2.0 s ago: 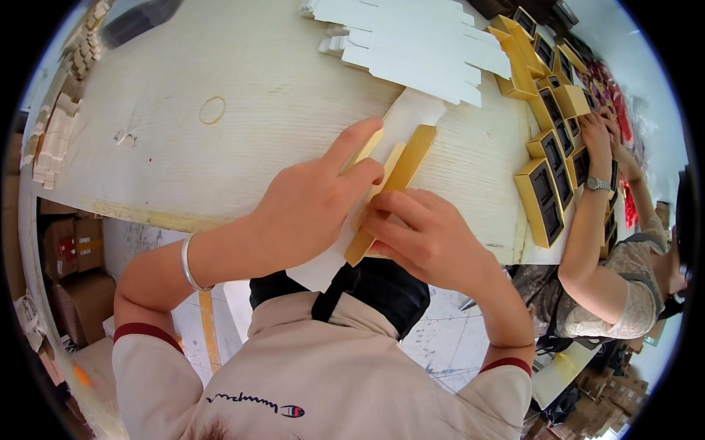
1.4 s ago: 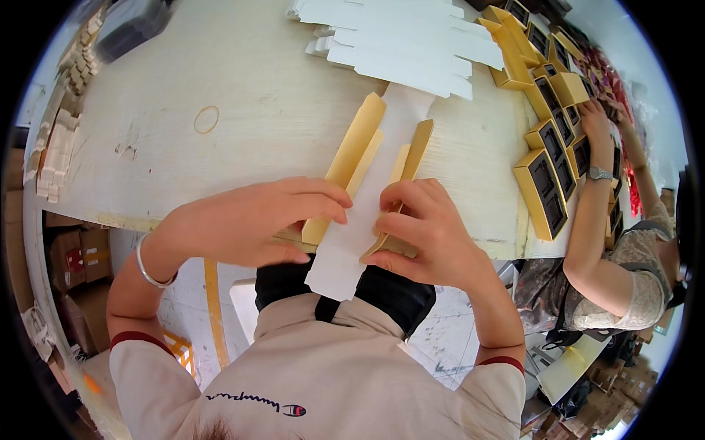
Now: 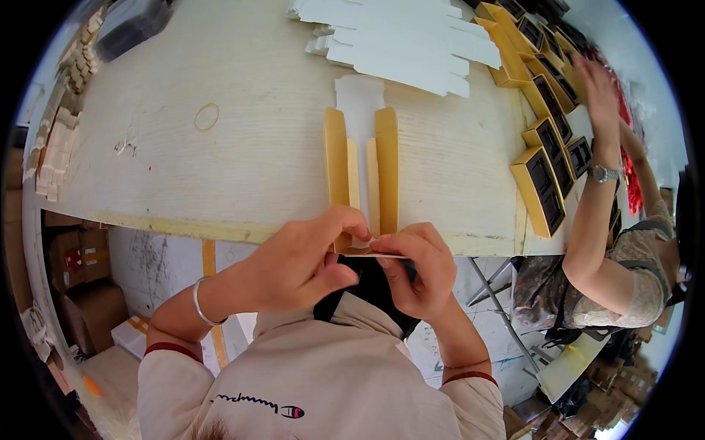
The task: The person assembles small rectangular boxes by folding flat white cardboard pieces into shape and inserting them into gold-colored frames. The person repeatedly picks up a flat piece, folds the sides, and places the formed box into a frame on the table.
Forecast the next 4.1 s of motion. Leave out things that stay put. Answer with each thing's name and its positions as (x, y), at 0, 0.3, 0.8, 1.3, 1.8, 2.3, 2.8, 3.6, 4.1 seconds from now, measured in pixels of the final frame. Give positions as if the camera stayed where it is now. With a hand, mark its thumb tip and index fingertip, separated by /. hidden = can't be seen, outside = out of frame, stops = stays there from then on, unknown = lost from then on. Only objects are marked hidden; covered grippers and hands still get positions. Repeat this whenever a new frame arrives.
gold and white folding cardboard box: (361, 176) (367, 175) (366, 171) (375, 174) (384, 212) (357, 189) (363, 176) (366, 172) (360, 164)
left hand: (355, 264)/(358, 234) (360, 251)/(366, 224) (343, 251)/(352, 237) (333, 256)/(346, 247) (303, 241)/(323, 231) (337, 261)/(345, 240) (354, 241)/(351, 234) (362, 239)/(366, 232) (362, 228)/(375, 182)
right hand: (379, 257)/(379, 239) (372, 247)/(390, 225) (369, 252)/(373, 234) (382, 259)/(383, 255) (430, 249)/(420, 216) (413, 259)/(397, 231) (378, 240)/(392, 233) (404, 256)/(394, 241) (381, 229)/(384, 209)

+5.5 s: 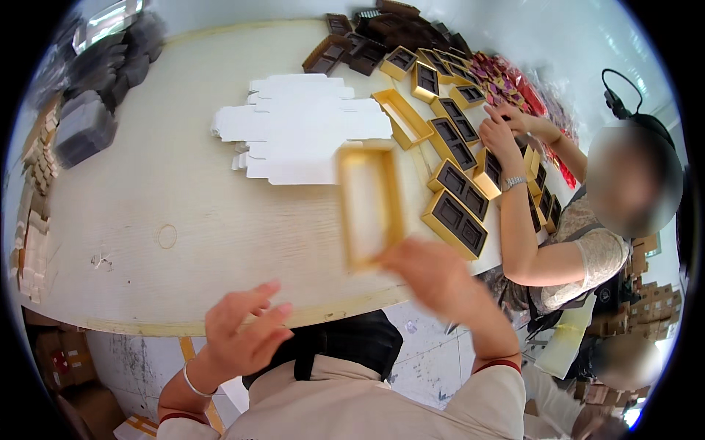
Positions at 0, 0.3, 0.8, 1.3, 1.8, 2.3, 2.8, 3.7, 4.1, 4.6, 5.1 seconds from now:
gold and white folding cardboard box: (370, 207) (444, 96) (446, 100) hidden hidden hidden hidden hidden hidden hidden hidden
gold and white folding cardboard box: (302, 126) (302, 126) (303, 112) (299, 279) (299, 275) (302, 260) (309, 297) (305, 284) (307, 280) (311, 272) (316, 290)
left hand: (288, 318)/(291, 306) (284, 299)/(288, 295) (287, 291)/(291, 286) (292, 338)/(294, 328) (290, 328)/(293, 314) (290, 314)/(279, 293) (288, 263)/(308, 241) (300, 274)/(310, 263) (296, 309)/(292, 301) (301, 326)/(294, 312) (292, 356)/(295, 337)
right hand: (398, 266)/(387, 256) (415, 131)/(415, 106) (346, 154)/(340, 147) (346, 332)/(345, 321) (332, 320)/(328, 305) (321, 306)/(317, 285) (351, 328)/(338, 317) (321, 301)/(317, 297) (323, 293)/(334, 276) (336, 307)/(326, 295) (336, 349)/(329, 332)

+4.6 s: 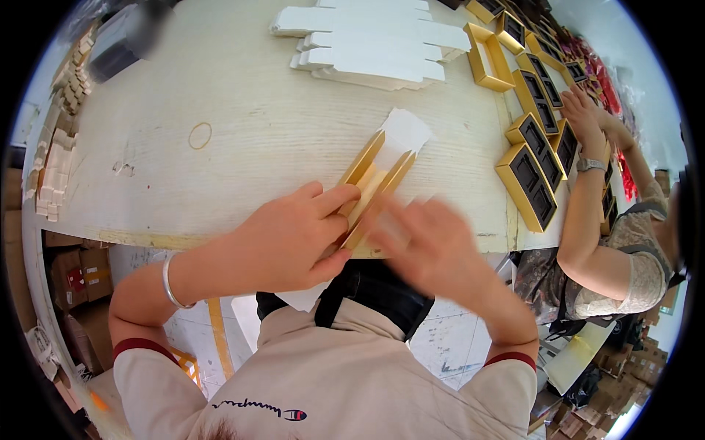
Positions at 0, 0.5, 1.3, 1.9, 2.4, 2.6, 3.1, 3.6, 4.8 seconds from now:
gold and white folding cardboard box: (363, 198) (365, 220) (364, 187) (366, 185) (369, 181) (369, 178) (366, 179) (373, 189) (369, 199)
left hand: (338, 259)/(333, 241) (320, 294)/(329, 271) (359, 246)/(359, 241) (366, 254)/(359, 233) (352, 224)/(365, 206) (351, 226)/(364, 213) (344, 253)/(351, 241) (340, 255)/(342, 247) (336, 259)/(340, 248)
right hand: (384, 244)/(377, 228) (372, 295)/(369, 273) (385, 258)/(373, 238) (379, 258)/(375, 244) (373, 246)/(387, 222) (374, 245)/(385, 216) (376, 253)/(379, 246) (384, 260)/(392, 254) (396, 259)/(401, 248)

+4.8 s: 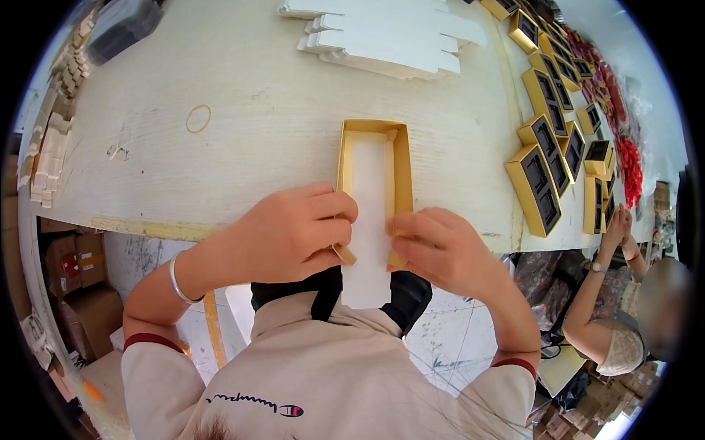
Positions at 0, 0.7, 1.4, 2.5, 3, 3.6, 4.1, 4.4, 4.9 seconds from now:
gold and white folding cardboard box: (371, 192) (371, 182) (373, 180) (371, 172) (373, 176) (362, 193) (355, 193) (354, 199) (343, 199)
left hand: (334, 254)/(339, 243) (360, 243)/(369, 239) (375, 280)/(372, 228) (341, 237)/(362, 216) (340, 246)/(349, 237) (352, 136)/(367, 124) (347, 130)/(347, 129) (345, 135)/(346, 136) (328, 137)/(336, 134)
right hand: (397, 257)/(403, 246) (406, 255)/(397, 243) (393, 253)/(393, 247) (382, 239)/(383, 219) (380, 252)/(383, 237) (398, 244)/(410, 233) (399, 245)/(413, 234) (399, 243)/(409, 235) (391, 246)/(405, 236)

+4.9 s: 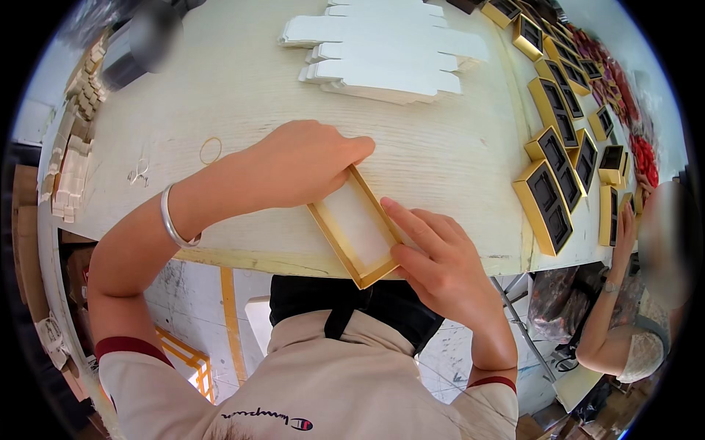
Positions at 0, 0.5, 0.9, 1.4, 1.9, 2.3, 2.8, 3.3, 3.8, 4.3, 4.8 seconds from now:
gold and white folding cardboard box: (355, 222) (354, 225) (561, 35) (553, 34) stops
gold and white folding cardboard box: (384, 42) (384, 42) (384, 42) (397, 44) (358, 103) (351, 211) (356, 212) (353, 264) (370, 237) (358, 221) (365, 219)
left hand: (335, 165)/(342, 162) (328, 188)/(352, 161) unknown
right hand: (397, 270)/(410, 261) (394, 283)/(408, 266) (565, 105)/(599, 53) (424, 99)/(419, 76) (440, 185)/(426, 162) (391, 263)/(388, 246) (394, 249)/(390, 242) (403, 303)/(396, 272) (388, 278)/(393, 273) (384, 277)/(389, 261) (407, 250)/(394, 243)

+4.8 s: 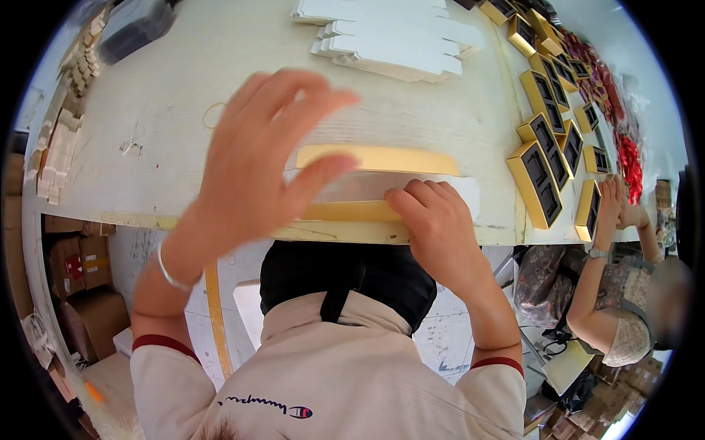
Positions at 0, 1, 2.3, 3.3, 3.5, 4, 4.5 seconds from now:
gold and white folding cardboard box: (369, 187) (358, 179) (348, 178) (359, 166) (358, 166) (370, 171) (387, 185)
left hand: (338, 151)/(353, 114) (312, 242)/(329, 219) (347, 229)/(345, 220) (353, 238)/(356, 228) (338, 245)/(346, 232) (328, 232)/(328, 233) (325, 231)/(334, 194)
right hand: (409, 219)/(399, 209) (368, 239)/(383, 232) (372, 245)/(372, 238) (368, 241)/(369, 224) (366, 238)/(369, 227) (372, 245)/(383, 241) (363, 262)/(356, 236)

